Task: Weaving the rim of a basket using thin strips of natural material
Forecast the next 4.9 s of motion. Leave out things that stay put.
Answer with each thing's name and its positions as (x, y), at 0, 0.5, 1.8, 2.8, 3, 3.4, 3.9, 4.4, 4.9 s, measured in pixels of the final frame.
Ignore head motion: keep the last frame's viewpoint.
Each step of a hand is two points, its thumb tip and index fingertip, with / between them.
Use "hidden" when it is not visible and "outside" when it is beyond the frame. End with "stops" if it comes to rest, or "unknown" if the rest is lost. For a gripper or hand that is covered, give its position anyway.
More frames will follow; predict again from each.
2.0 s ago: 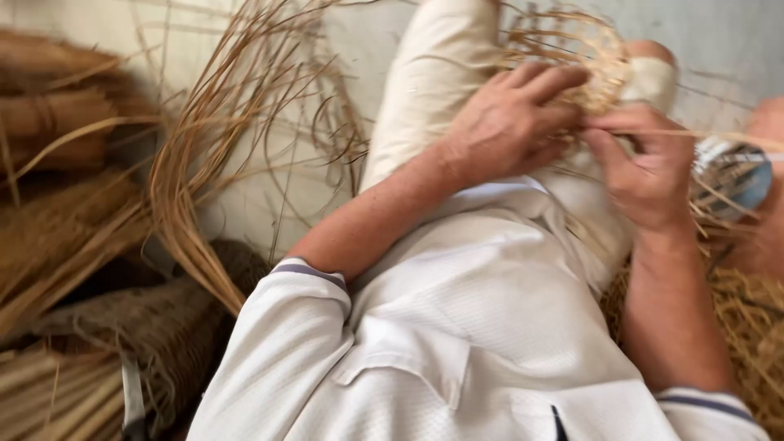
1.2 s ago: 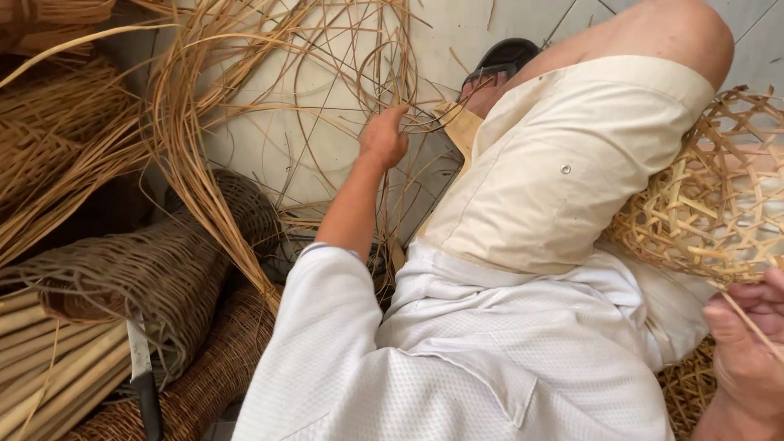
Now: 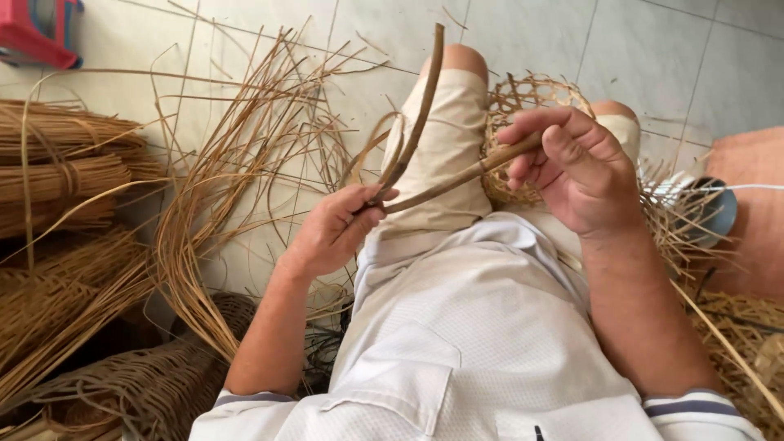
small open-weave basket: (533, 110) (533, 110) (533, 110) (533, 110) (533, 110) (533, 110) (544, 148) (523, 143) (507, 138)
wide curved brown rattan strip: (423, 196) (395, 123) (346, 177) (477, 45) (546, 71) (504, 94) (498, 106) (493, 105) (503, 99)
left hand: (381, 216)/(395, 195) (300, 136)/(294, 107) (323, 201)/(327, 182) (467, 173)/(479, 162) (464, 183)/(477, 178) (485, 172)/(502, 172) (487, 172)/(500, 164) (488, 163)/(495, 158) (487, 161)/(496, 144)
right hand: (555, 134)/(522, 122) (486, 178)/(470, 158) outside (536, 105)/(524, 101) (565, 102)/(553, 103) (572, 170)/(568, 159) (566, 182)/(558, 176) (560, 180)/(557, 167) (566, 179)/(561, 164)

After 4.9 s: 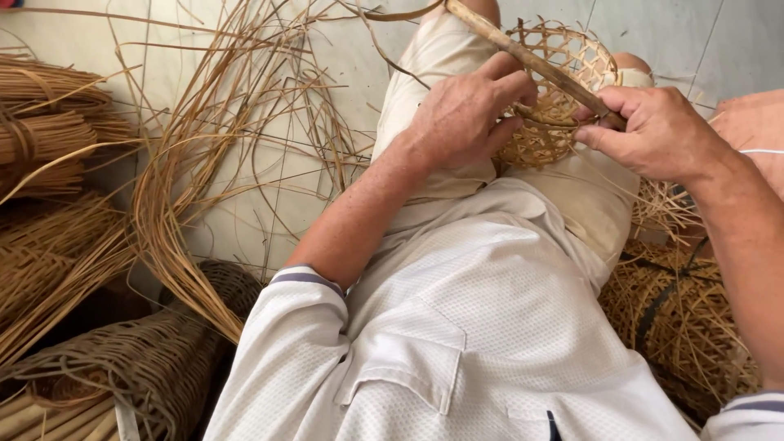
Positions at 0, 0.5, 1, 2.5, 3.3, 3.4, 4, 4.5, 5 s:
small open-weave basket: (554, 92) (565, 98) (573, 95) (565, 91) (583, 101) (593, 97) (592, 94) (594, 97) (594, 89)
wide curved brown rattan strip: (521, 51) (532, 52) (563, 119) (620, 85) (599, 90) (576, 80) (440, 47) (458, 40) (457, 47)
left hand: (509, 121)/(521, 101) (526, 125)/(525, 92) (521, 128)/(524, 102) (533, 135)/(567, 112) (533, 149)/(568, 78) (539, 150)/(579, 59) (536, 143)/(549, 107) (532, 144)/(560, 95) (531, 144)/(552, 105)
right hand: (589, 140)/(584, 124) (587, 137)/(583, 124) (630, 36)/(621, 56) (620, 54)/(610, 61) (577, 114)/(581, 73) (561, 126)/(567, 83) (523, 230)/(535, 199) (565, 156)/(583, 123) (551, 148)/(574, 123)

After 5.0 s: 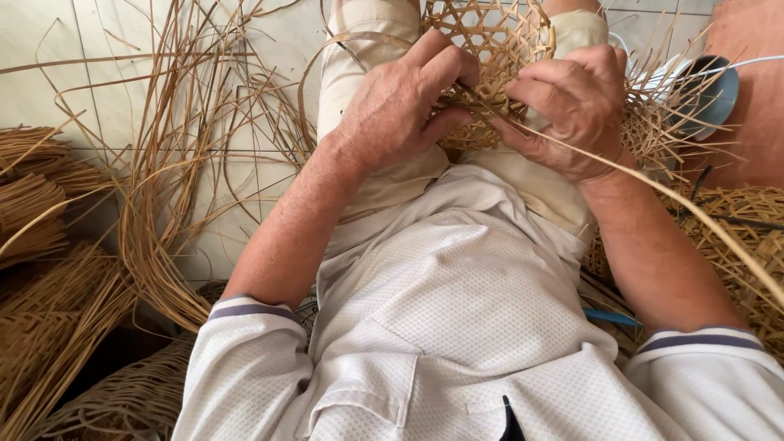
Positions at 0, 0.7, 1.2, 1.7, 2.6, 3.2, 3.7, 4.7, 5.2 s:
small open-weave basket: (486, 61) (489, 67) (487, 68) (488, 71) (486, 69) (485, 73) (483, 64) (473, 51) (479, 48)
wide curved brown rattan strip: (361, 37) (371, 43) (334, 56) (326, 90) (326, 90) (327, 89) (329, 113) (328, 123) (304, 122)
left hand: (460, 122)/(466, 80) (470, 119)/(461, 62) (452, 85)/(434, 74) (467, 102)/(445, 92) (450, 112)/(440, 104) (453, 110)/(439, 107) (454, 118)/(437, 118) (447, 124)/(436, 119) (408, 154)/(431, 111)
right hand: (485, 120)/(505, 89) (485, 119)/(488, 89) (488, 124)/(491, 90) (488, 123)/(493, 95) (492, 126)/(498, 107) (493, 131)/(495, 105) (504, 143)/(497, 115) (490, 149)/(485, 119) (477, 150)/(480, 123)

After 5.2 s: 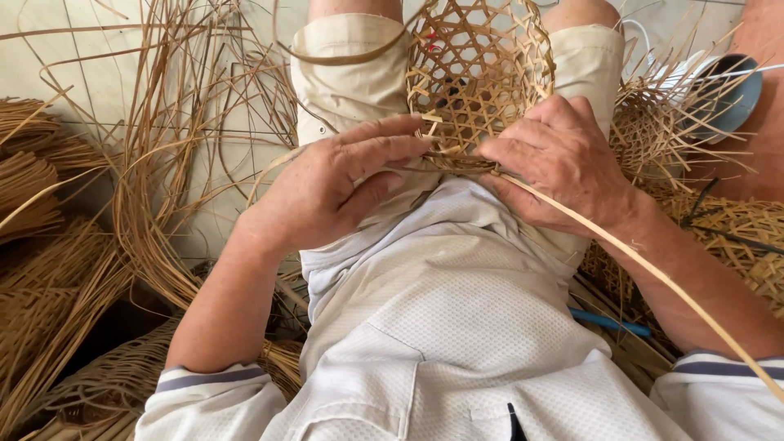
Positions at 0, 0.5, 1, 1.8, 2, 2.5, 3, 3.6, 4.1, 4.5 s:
small open-weave basket: (479, 80) (475, 79) (475, 87) (467, 141) (465, 146) (461, 136) (458, 133) (461, 138) (456, 133) (459, 130)
wide curved brown rattan strip: (294, 153) (307, 153) (457, 184) (469, 198) (467, 199) (456, 196) (455, 196) (466, 185) (323, 186) (323, 191)
left hand: (401, 191)/(426, 149) (437, 169)/(447, 129) (447, 208)/(450, 151) (443, 209)/(455, 183) (442, 214)/(453, 193) (430, 188)/(447, 189) (433, 190)/(441, 193) (453, 215)/(454, 184) (440, 209)/(448, 187) (447, 209)/(452, 185)
right hand: (475, 180)/(479, 151) (473, 184)/(475, 162) (480, 194)/(478, 166) (484, 203)/(479, 187) (481, 206)/(475, 189) (478, 206)/(472, 186) (475, 207)/(471, 188) (482, 204)/(478, 180) stops

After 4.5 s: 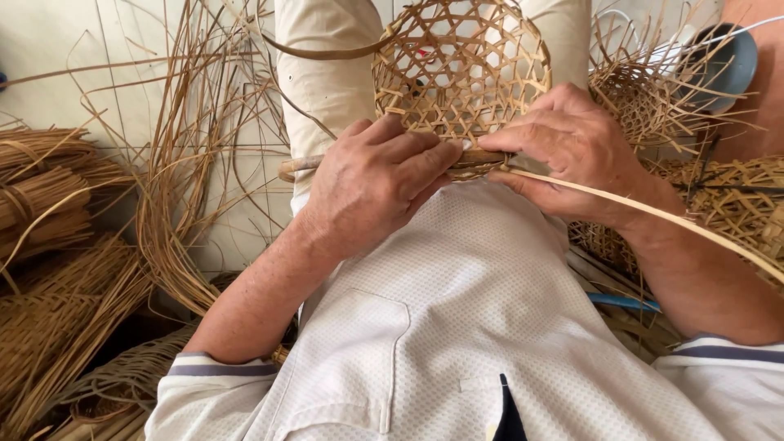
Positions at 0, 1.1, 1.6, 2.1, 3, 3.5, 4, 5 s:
small open-weave basket: (462, 80) (464, 78) (463, 80) (469, 84) (479, 96) stops
wide curved brown rattan strip: (304, 164) (305, 174) (306, 182) (312, 186) (312, 191) (318, 196) (321, 193) (325, 190)
left hand: (453, 176)/(457, 146) (450, 176)/(458, 146) (445, 184)/(457, 152) (449, 188)/(460, 153) (456, 191)/(461, 169) (460, 191)/(458, 171) (459, 195)/(459, 172) (456, 201)/(456, 181)
right hand: (491, 175)/(489, 144) (496, 180)/(472, 148) (497, 175)/(497, 148) (502, 168)/(510, 159) (497, 187)/(506, 180) (498, 185)/(494, 170) (500, 190)/(483, 166) (502, 186)/(491, 166)

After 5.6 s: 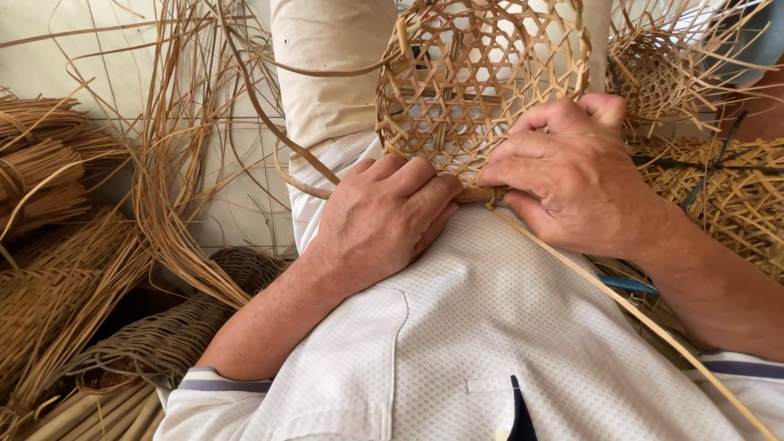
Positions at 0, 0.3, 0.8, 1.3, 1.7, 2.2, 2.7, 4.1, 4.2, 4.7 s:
small open-weave basket: (480, 88) (476, 87) (477, 84) (476, 86) (476, 78) (472, 73) (459, 71) (452, 65) (454, 68) (456, 71)
wide curved brown rattan strip: (312, 191) (313, 189) (306, 188) (305, 204) (305, 180) (319, 141) (305, 108) (306, 121) (308, 125) (303, 114)
thin pale binding strip: (637, 315) (637, 315) (637, 315) (637, 315) (633, 155) (631, 85) (573, 101) (524, 91) (523, 93) (542, 117)
left hand: (451, 205)/(454, 182) (448, 203)/(455, 182) (451, 196)/(450, 174) (444, 184)/(436, 182) (444, 187)/(441, 177) (489, 192)/(481, 147) (479, 161)/(459, 144) (476, 129)/(458, 121) (473, 134)/(461, 124) (495, 144)/(464, 125)
right hand: (496, 188)/(480, 183) (502, 191)/(484, 187) (508, 205)/(490, 177) (500, 204)/(488, 179) (489, 207)/(484, 177) (501, 183)/(492, 160) (510, 162)/(490, 125) (483, 118)/(486, 110) (484, 125)/(489, 115) (536, 123)/(515, 92)

